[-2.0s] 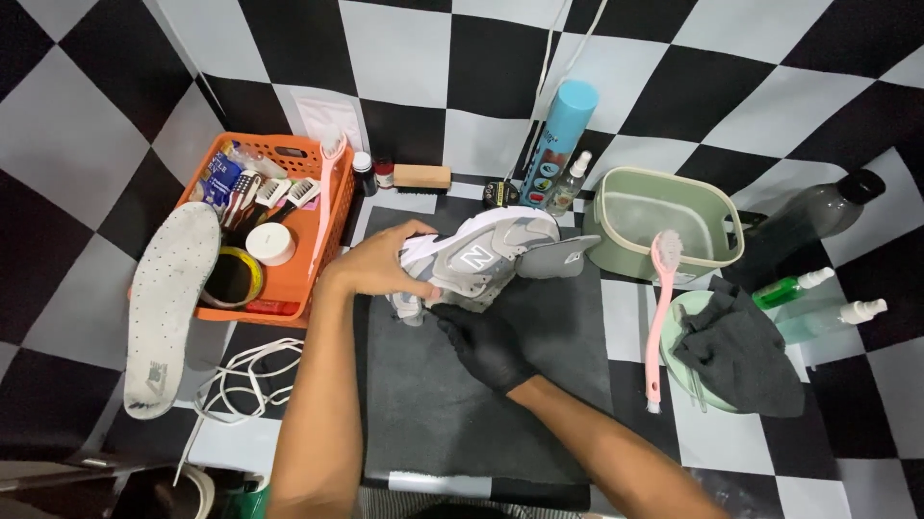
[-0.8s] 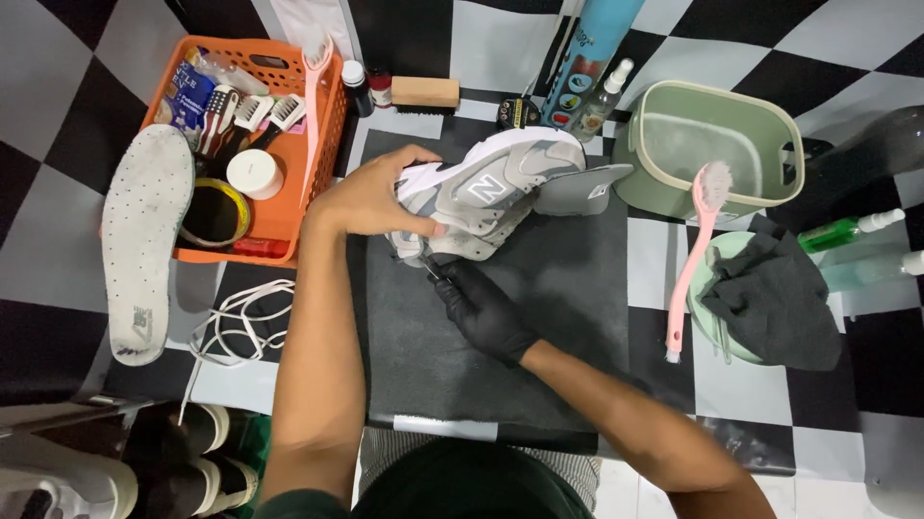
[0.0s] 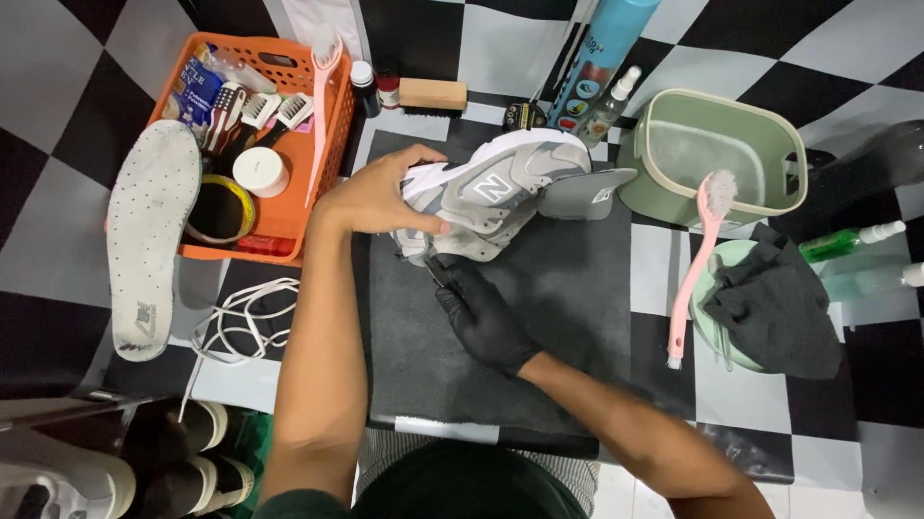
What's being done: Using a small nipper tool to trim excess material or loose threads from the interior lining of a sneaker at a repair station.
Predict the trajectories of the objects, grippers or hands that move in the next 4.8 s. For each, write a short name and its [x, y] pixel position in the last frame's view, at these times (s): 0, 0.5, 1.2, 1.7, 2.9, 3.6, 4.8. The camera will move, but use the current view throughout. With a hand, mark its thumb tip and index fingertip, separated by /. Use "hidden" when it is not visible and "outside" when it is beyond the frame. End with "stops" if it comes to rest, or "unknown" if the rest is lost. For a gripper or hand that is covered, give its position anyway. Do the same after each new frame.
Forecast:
right hand: [435, 289]/[430, 275] [429, 289]/[430, 274] [434, 285]/[430, 273] [434, 286]/[433, 273] [434, 285]/[431, 273] [439, 279]/[432, 259] [427, 270]/[423, 262]

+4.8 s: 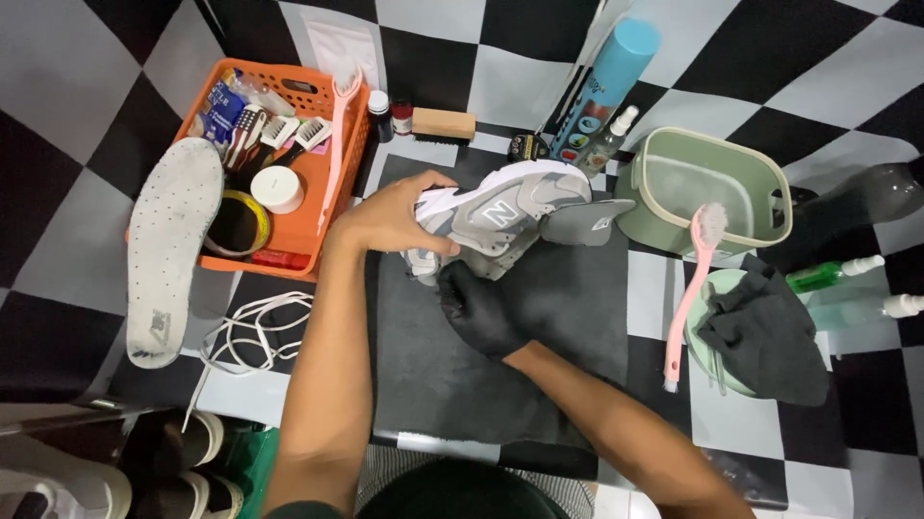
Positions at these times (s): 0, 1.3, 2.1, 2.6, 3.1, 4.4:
small black thread nippers: [445, 284] [461, 297] [455, 310] [464, 314] [456, 315] [363, 337]
left hand: [459, 257]/[455, 189] [459, 258]/[458, 190] [459, 257]/[455, 190] [457, 255]/[455, 190] [457, 256]/[455, 189] [335, 410]/[326, 425]
right hand: [434, 289]/[430, 281] [445, 300]/[440, 285] [467, 314]/[455, 306] [468, 304]/[481, 316] [460, 319]/[453, 303] [371, 342]/[375, 353]

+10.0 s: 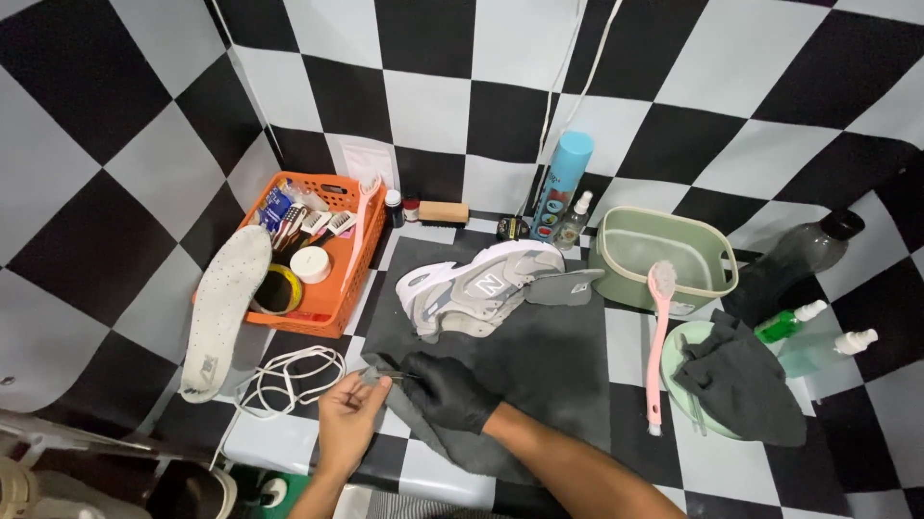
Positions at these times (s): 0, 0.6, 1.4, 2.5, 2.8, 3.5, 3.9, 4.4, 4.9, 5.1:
left hand: [387, 380]/[375, 400] [388, 383]/[388, 379] [388, 383]/[388, 379] [380, 383]/[372, 370] [376, 383]/[367, 373] [357, 384]/[367, 365] [364, 380]/[365, 365] [373, 388]/[375, 365] [381, 378]/[372, 407] [385, 378]/[360, 406]
right hand: [409, 384]/[410, 382] [412, 381]/[416, 384] [410, 387]/[415, 388] [408, 377]/[411, 379] [412, 377]/[415, 381] [397, 380]/[393, 366] [397, 381]/[398, 357] [404, 378]/[410, 353] [398, 385]/[394, 360] [399, 388]/[395, 370]

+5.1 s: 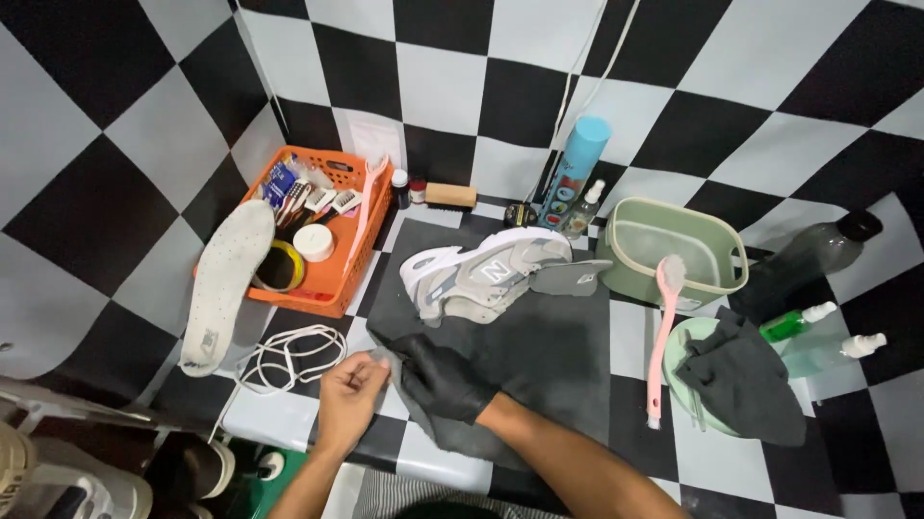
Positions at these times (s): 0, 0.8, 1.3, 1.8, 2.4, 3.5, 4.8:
left hand: [386, 362]/[360, 388] [387, 365]/[383, 382] [374, 360]/[383, 379] [389, 366]/[373, 383] [381, 364]/[383, 374] [384, 366]/[360, 393] [386, 366]/[357, 393]
right hand: [400, 372]/[396, 354] [400, 374]/[395, 354] [395, 370]/[395, 354] [406, 376]/[412, 370] stops

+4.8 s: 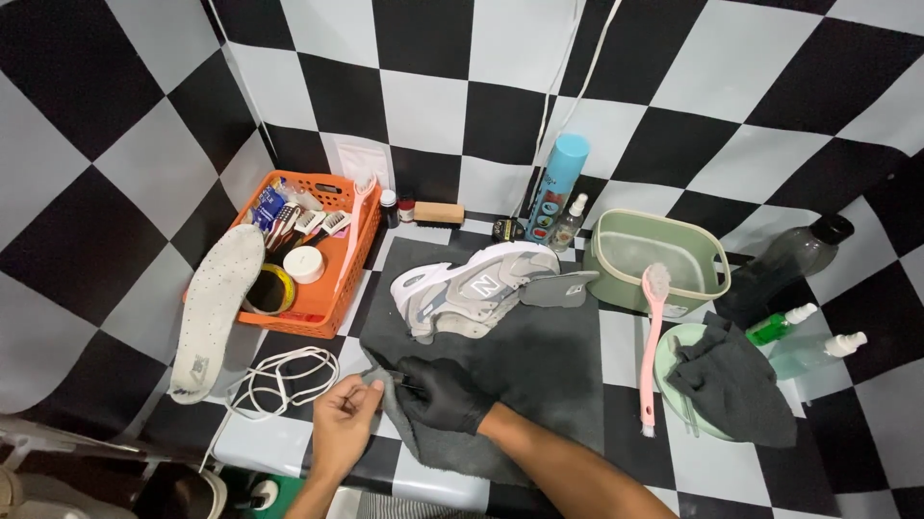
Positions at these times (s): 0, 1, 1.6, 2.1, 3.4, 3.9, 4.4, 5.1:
small black thread nippers: [404, 383] [394, 366] [408, 366] [409, 363] [398, 381] stops
left hand: [379, 383]/[350, 412] [367, 380]/[374, 386] [321, 409]/[321, 420] [394, 369]/[398, 361] [385, 392]/[386, 392] [385, 394]/[381, 402] stops
right hand: [399, 391]/[403, 386] [398, 374]/[405, 378] [403, 370]/[412, 377] [401, 366]/[417, 383] [406, 387]/[406, 381] stops

